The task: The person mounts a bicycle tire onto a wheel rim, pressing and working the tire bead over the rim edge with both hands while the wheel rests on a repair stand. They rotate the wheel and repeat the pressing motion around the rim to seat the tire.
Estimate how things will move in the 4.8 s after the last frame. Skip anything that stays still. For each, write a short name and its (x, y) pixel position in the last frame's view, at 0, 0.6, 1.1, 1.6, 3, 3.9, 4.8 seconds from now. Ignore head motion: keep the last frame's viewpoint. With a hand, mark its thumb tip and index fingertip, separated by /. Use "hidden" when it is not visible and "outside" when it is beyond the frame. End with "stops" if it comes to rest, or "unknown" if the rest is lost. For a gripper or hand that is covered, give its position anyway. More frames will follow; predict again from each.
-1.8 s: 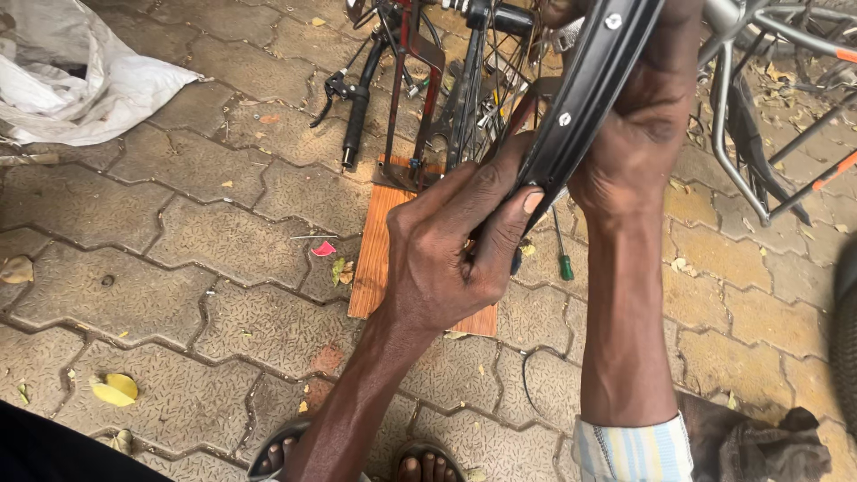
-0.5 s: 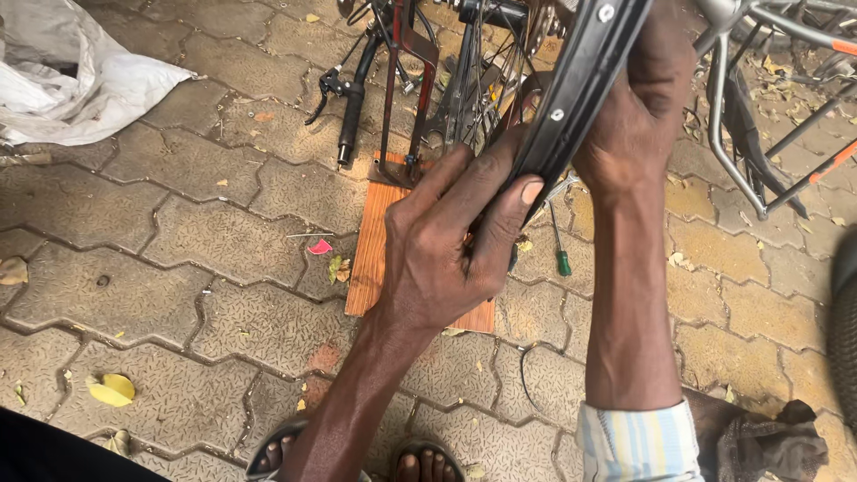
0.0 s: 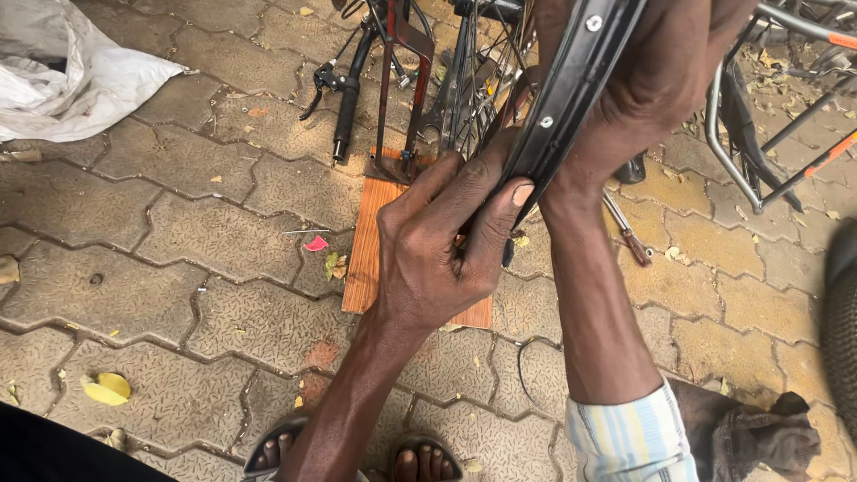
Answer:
black bicycle wheel rim with spokes: (562, 96) (558, 100) (535, 163) (535, 163) (581, 123) (552, 165) (545, 162)
small silver spoke wrench: hidden hidden (591, 185) (526, 266) (515, 277) stops
left hand: (515, 183)/(510, 135) (515, 178)/(514, 139) (425, 194)/(438, 213) (444, 173)/(461, 152) (557, 169)/(523, 175) (494, 191)/(520, 170) (399, 210)/(383, 248)
right hand: outside/(630, 3) (530, 47)/(565, 66) (568, 196)/(587, 188) (515, 281)/(527, 275) (502, 294)/(512, 285) stops

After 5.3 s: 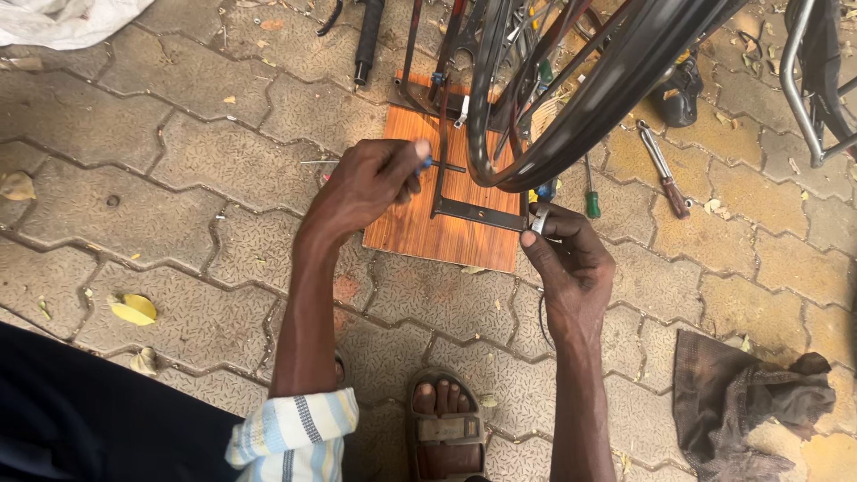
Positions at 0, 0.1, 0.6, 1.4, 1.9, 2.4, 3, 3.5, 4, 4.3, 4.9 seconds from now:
black bicycle wheel rim with spokes: (596, 94) (596, 94) (596, 94) (596, 94) (605, 74) (643, 37) (595, 81) (623, 83) (592, 97) (589, 94) (646, 30)
left hand: (423, 157)/(419, 182) (434, 177)/(442, 145) (425, 179)/(438, 138) (425, 185)/(436, 161) (543, 123)/(511, 87) (623, 90)/outside (476, 66)/(475, 120) (580, 95)/(598, 52) (480, 26)/(492, 39) (480, 61)/(539, 82) (617, 95)/(593, 51)

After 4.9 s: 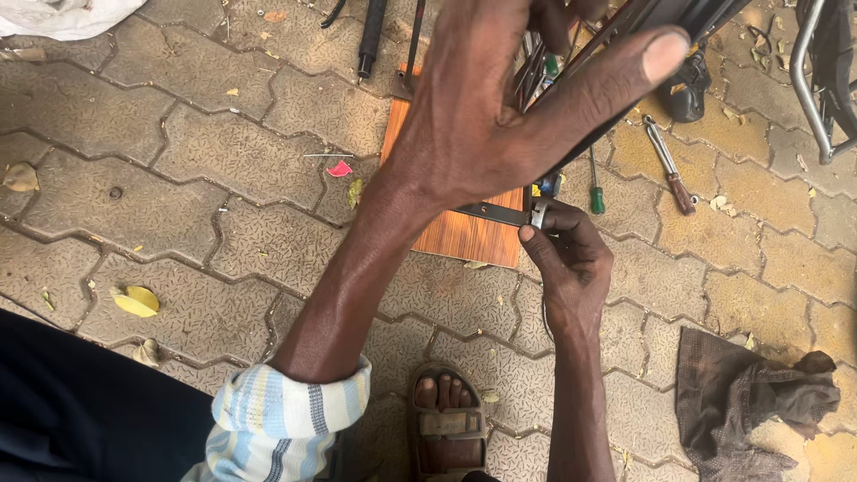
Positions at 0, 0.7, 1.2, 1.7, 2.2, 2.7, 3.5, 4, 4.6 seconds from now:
black bicycle wheel rim with spokes: (656, 20) (614, 77) (624, 82) (608, 41) (548, 64) (565, 47) (592, 23) outside outside
small silver spoke wrench: (538, 214) (541, 211) (538, 211) (538, 210) (560, 142) hidden hidden hidden hidden
left hand: (628, 83)/(604, 39) (542, 138)/(510, 130) (627, 102)/(569, 109) (586, 100)/(563, 98) (462, 191)/(465, 172) (525, 146)/(508, 143) (569, 93)/outside (571, 83)/outside (571, 88)/outside
right hand: (525, 233)/(537, 226) (528, 229)/(541, 220) (525, 230)/(538, 222) (524, 228)/(535, 219) (542, 159)/(573, 114) (603, 48)/outside outside outside outside

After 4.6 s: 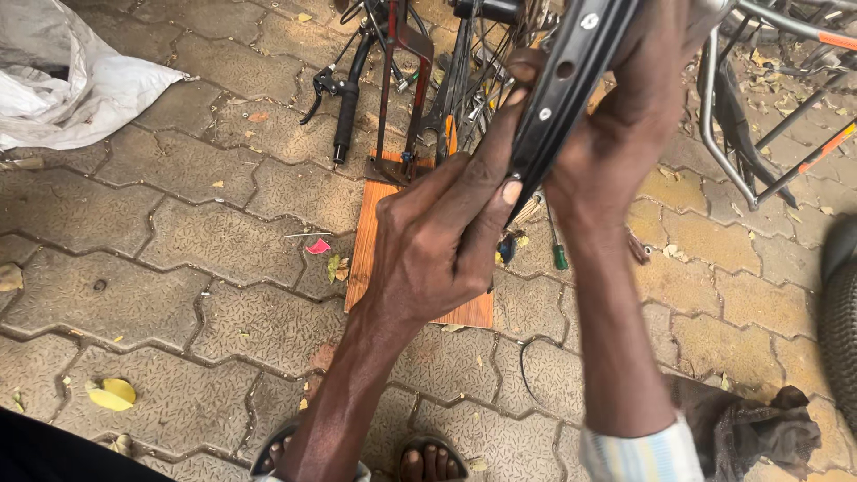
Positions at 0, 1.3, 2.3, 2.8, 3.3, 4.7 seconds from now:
black bicycle wheel rim with spokes: (552, 96) (565, 91) (566, 82) (565, 97) (565, 94) (560, 81)
left hand: (507, 178)/(505, 110) (523, 170)/(508, 87) (546, 156)/(494, 50) (510, 184)/(498, 114) (514, 173)/(507, 100) (510, 173)/(504, 96)
right hand: (530, 55)/(569, 45) outside (561, 72)/(588, 26) (607, 4)/(572, 23) (544, 30)/(561, 26) (558, 21)/(586, 33)

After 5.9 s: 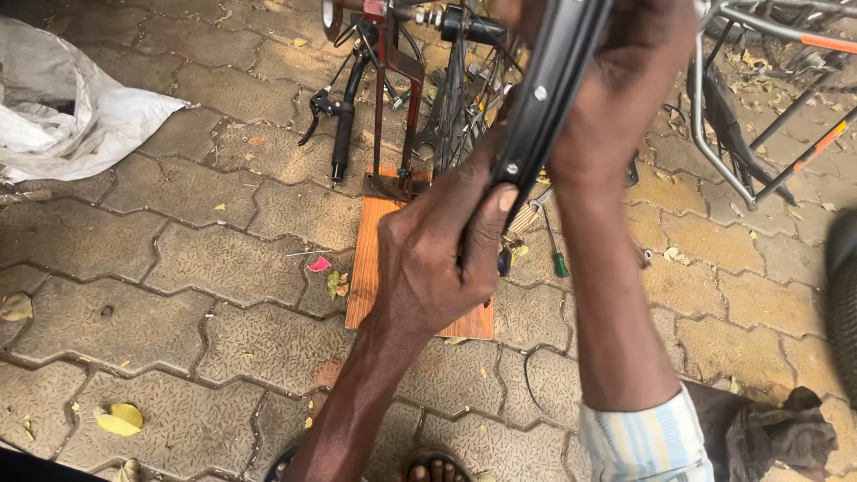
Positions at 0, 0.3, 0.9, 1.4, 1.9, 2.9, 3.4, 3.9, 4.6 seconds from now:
left hand: (501, 187)/(493, 131) (498, 184)/(493, 120) (503, 183)/(496, 120) (504, 183)/(497, 120) (504, 186)/(497, 123) (497, 193)/(485, 140) (497, 196)/(492, 149) (494, 192)/(490, 141) (497, 193)/(492, 131)
right hand: (548, 20)/(576, 15) (559, 17)/(593, 25) (531, 39)/(623, 6) (535, 20)/(579, 12) (541, 31)/(539, 17) outside outside outside (591, 8)/outside

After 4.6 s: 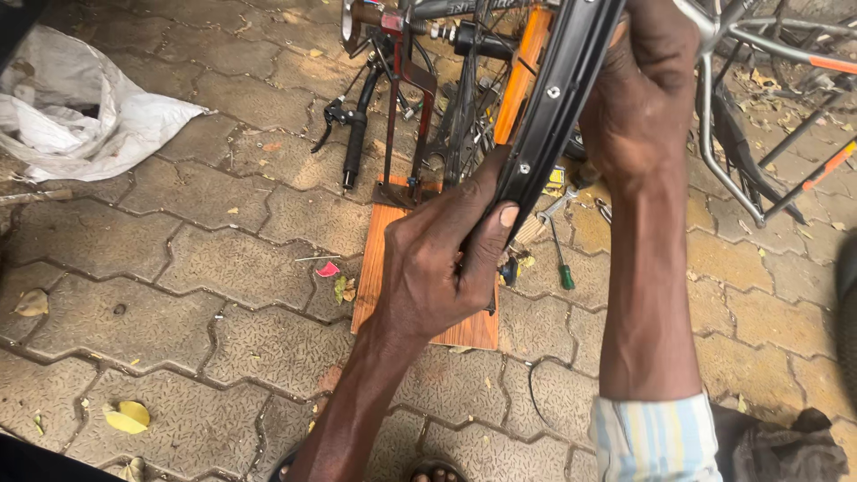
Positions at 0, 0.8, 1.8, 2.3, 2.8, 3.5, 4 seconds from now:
small silver spoke wrench: hidden hidden hidden hidden (645, 68) (587, 31) (547, 4)
left hand: (505, 204)/(501, 144) (503, 211)/(499, 158) (502, 202)/(498, 151) (504, 206)/(500, 154) (510, 206)/(508, 160) (504, 203)/(504, 153) (506, 200)/(503, 145)
right hand: (600, 29)/(578, 10) (564, 1)/(609, 47) (550, 71)/(589, 23) (590, 16)/outside (519, 32)/(591, 27) (513, 65)/(563, 63) (594, 24)/outside

